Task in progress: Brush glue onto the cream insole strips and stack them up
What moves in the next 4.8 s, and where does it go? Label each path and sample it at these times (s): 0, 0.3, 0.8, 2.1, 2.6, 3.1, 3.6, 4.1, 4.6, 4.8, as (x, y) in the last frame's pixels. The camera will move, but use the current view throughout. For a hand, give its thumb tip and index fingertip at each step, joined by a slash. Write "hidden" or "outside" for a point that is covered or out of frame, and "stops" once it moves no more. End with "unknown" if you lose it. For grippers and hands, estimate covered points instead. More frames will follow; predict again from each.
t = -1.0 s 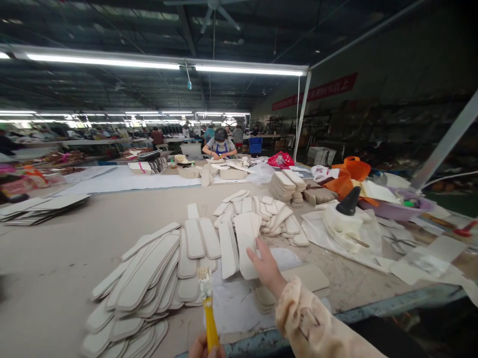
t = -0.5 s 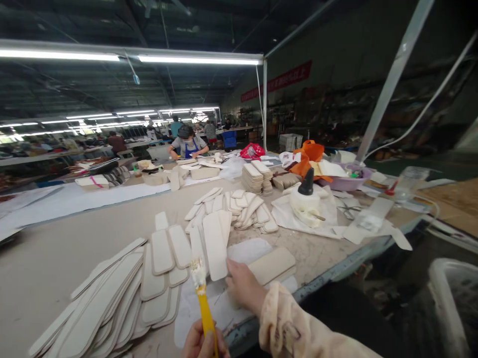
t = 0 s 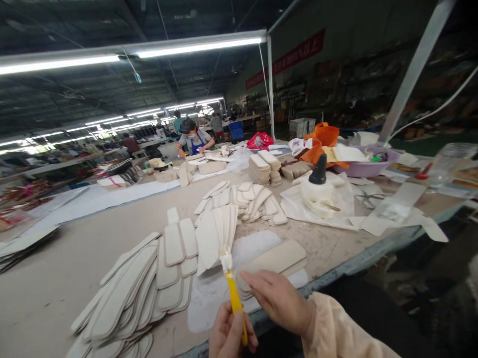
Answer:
yellow glue brush: (234, 293) (266, 279) (356, 222) (330, 196) (336, 199) (337, 200) (345, 202) (345, 209) (353, 209) (349, 210)
left hand: (241, 311)/(244, 311) (277, 298)/(275, 297) (252, 291)/(247, 272) (250, 294)/(245, 277) (252, 294)/(246, 272) stops
right hand: (255, 293)/(239, 278) (269, 300)/(259, 289) (354, 221)/(347, 222) (326, 195)/(331, 208) (329, 196)/(330, 203) (330, 200)/(330, 203) (337, 203)/(337, 202) (337, 208)/(338, 209) (343, 209)/(342, 205) (339, 215)/(341, 212)

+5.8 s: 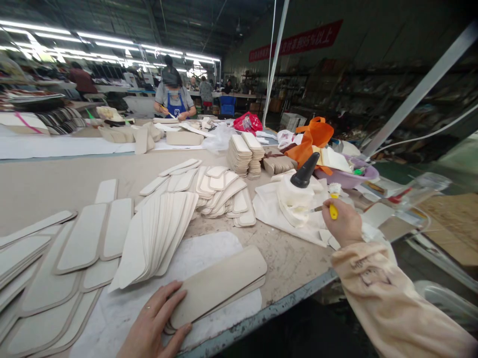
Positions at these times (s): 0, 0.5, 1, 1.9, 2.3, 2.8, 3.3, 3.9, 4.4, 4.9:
yellow glue brush: (333, 207) (350, 204) (313, 230) (221, 293) (266, 269) (229, 301) (241, 292) (283, 268) (247, 290) (206, 310)
left hand: (185, 324)/(186, 292) (182, 324)/(184, 291) (183, 330)/(171, 279) (182, 332)/(166, 276) (182, 325)/(168, 276) (183, 330)/(170, 277) (182, 325)/(171, 277) (181, 320)/(173, 279) (180, 321)/(172, 277) (182, 334)/(164, 278)
right hand: (325, 208)/(324, 205) (336, 208)/(340, 199) unknown

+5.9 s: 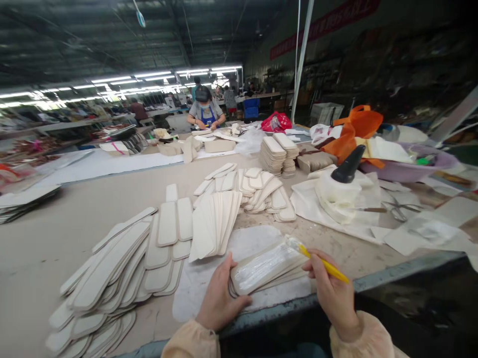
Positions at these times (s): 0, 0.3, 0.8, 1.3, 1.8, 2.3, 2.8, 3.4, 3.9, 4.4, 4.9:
yellow glue brush: (317, 260) (326, 268) (321, 263) (323, 262) (334, 240) (308, 237) (298, 243) (297, 245) (300, 240) (304, 239) (278, 258)
cream insole strip: hidden (201, 233) (204, 228) (198, 231) (265, 250) (273, 265) (267, 267) (267, 267) (267, 266) (267, 265) (269, 269)
left hand: (246, 298)/(231, 255) (230, 286)/(222, 262) (208, 254)/(209, 246) (189, 246)/(193, 246) (236, 276)/(234, 273) (248, 282)/(243, 293) (241, 281)/(237, 290) (239, 283)/(237, 287) (239, 282)/(234, 279) (241, 281)/(234, 277) (244, 278)/(234, 275)
right hand: (315, 259)/(310, 254) (321, 266)/(316, 255) (316, 274)/(311, 262) (317, 273)/(312, 261) (330, 243)/(324, 236) (298, 240)/(301, 234) (290, 246)/(290, 239) (288, 248)/(289, 241) (293, 247)/(292, 239) (297, 245)/(296, 238) (277, 267)/(274, 263)

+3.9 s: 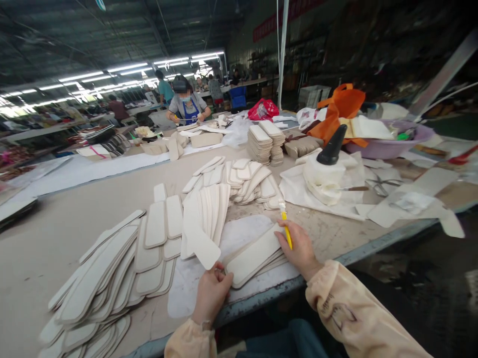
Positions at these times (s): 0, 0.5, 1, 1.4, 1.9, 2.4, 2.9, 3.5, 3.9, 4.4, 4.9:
yellow glue brush: (286, 226) (290, 225) (265, 245) (295, 225) (294, 225) (295, 227) (298, 226) (306, 223) (323, 220) (336, 219) (318, 229)
beige insole backing strip: (255, 257) (255, 257) (255, 257) (255, 257) (255, 257) (255, 257) (255, 257) (255, 257) (278, 255) (290, 252) (275, 218)
cream insole strip: (255, 255) (255, 254) (257, 257) (258, 254) (257, 254) (259, 252) (260, 255) (272, 253) (279, 254) (290, 249) (273, 215)
left hand: (230, 274)/(225, 271) (231, 272)/(225, 269) (234, 269)/(225, 267) (235, 267)/(226, 262) (230, 271)/(225, 262) (232, 275)/(224, 266) (229, 274)/(223, 265) (247, 263)/(232, 250) (247, 267)/(242, 258) (256, 238)/(254, 233) (238, 183)/(239, 178)
right hand: (280, 233)/(279, 226) (284, 231)/(283, 224) (264, 255)/(261, 251) (290, 231)/(289, 226) (288, 231)/(288, 225) (286, 231)/(289, 224) (291, 231)/(291, 225) (298, 228)/(299, 221) (313, 224)/(314, 216) (322, 223)/(326, 217) (303, 235)/(310, 229)

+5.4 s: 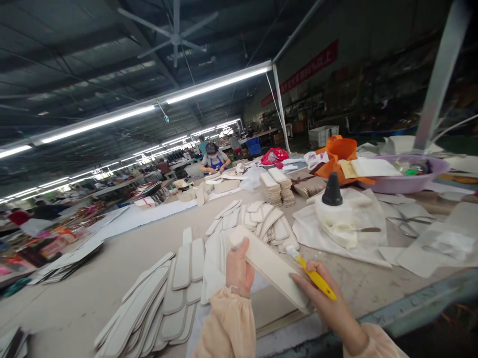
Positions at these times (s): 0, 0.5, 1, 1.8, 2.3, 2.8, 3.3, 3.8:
beige insole backing strip: (271, 268) (268, 269) (262, 272) (270, 279) (270, 281) (258, 279) (260, 281) (269, 283)
cream insole strip: (271, 266) (268, 267) (263, 269) (268, 277) (267, 279) (258, 276) (260, 278) (266, 282)
left hand: (249, 238)/(247, 234) (246, 243)/(244, 236) (241, 247)/(238, 239) (241, 252)/(236, 249) (244, 260)/(241, 254) (239, 266)/(236, 258) (241, 268)/(238, 261) (241, 269)/(237, 264)

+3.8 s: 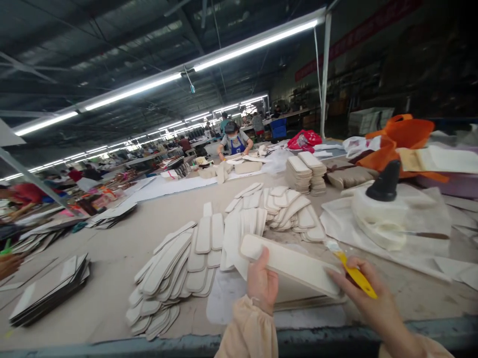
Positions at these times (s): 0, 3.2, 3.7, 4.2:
yellow glue brush: (353, 272) hidden hidden (337, 306)
beige insole backing strip: (292, 266) outside outside hidden
cream insole strip: (292, 265) outside outside hidden
left hand: (266, 248)/(262, 242) outside outside unknown

